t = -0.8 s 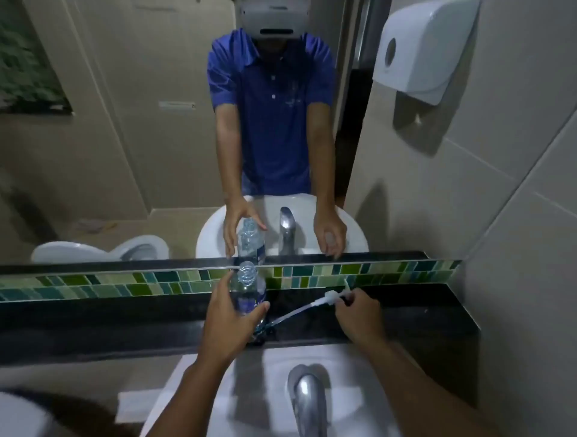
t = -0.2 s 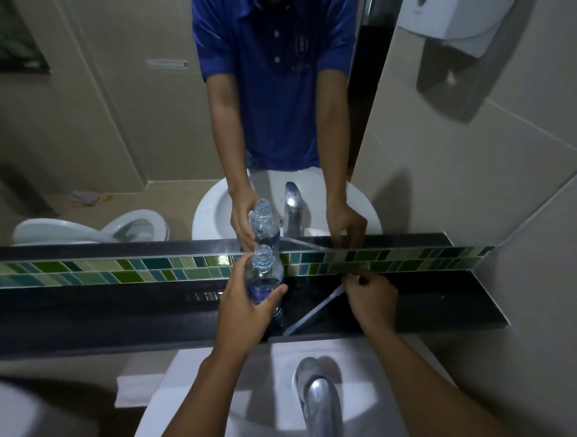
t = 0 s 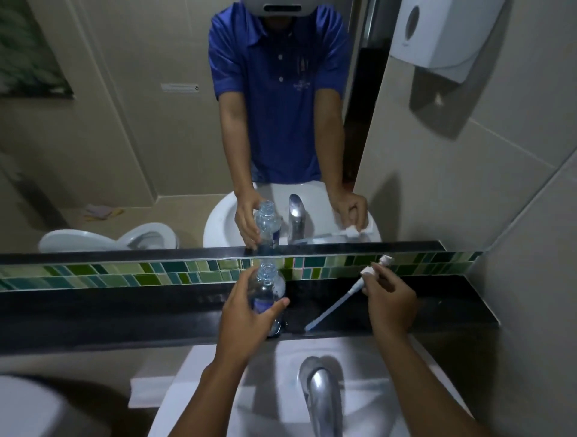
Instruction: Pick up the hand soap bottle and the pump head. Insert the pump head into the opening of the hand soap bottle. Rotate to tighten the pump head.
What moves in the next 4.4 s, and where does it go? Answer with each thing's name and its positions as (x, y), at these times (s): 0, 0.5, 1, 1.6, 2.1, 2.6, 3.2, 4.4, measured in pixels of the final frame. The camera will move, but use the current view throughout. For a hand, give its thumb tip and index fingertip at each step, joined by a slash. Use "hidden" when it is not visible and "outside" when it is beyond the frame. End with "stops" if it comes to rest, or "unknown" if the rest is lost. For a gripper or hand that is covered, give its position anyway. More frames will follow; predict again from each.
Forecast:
clear hand soap bottle: (267, 294) (269, 356) (297, 391) outside outside outside (339, 436) (339, 422)
white pump head with tube: (368, 273) (443, 297) (423, 356) outside outside outside (373, 402) (372, 395)
left hand: (290, 303)/(263, 268) (290, 381)/(267, 318) (321, 422)/(294, 340) outside/(313, 397) outside/(332, 411) outside/(345, 408) outside/(331, 369) outside/(330, 356)
right hand: (367, 274)/(372, 265) (451, 304)/(470, 287) (416, 366)/(444, 358) outside/(360, 401) outside outside/(401, 429) (362, 420)/(365, 386) (360, 405)/(356, 367)

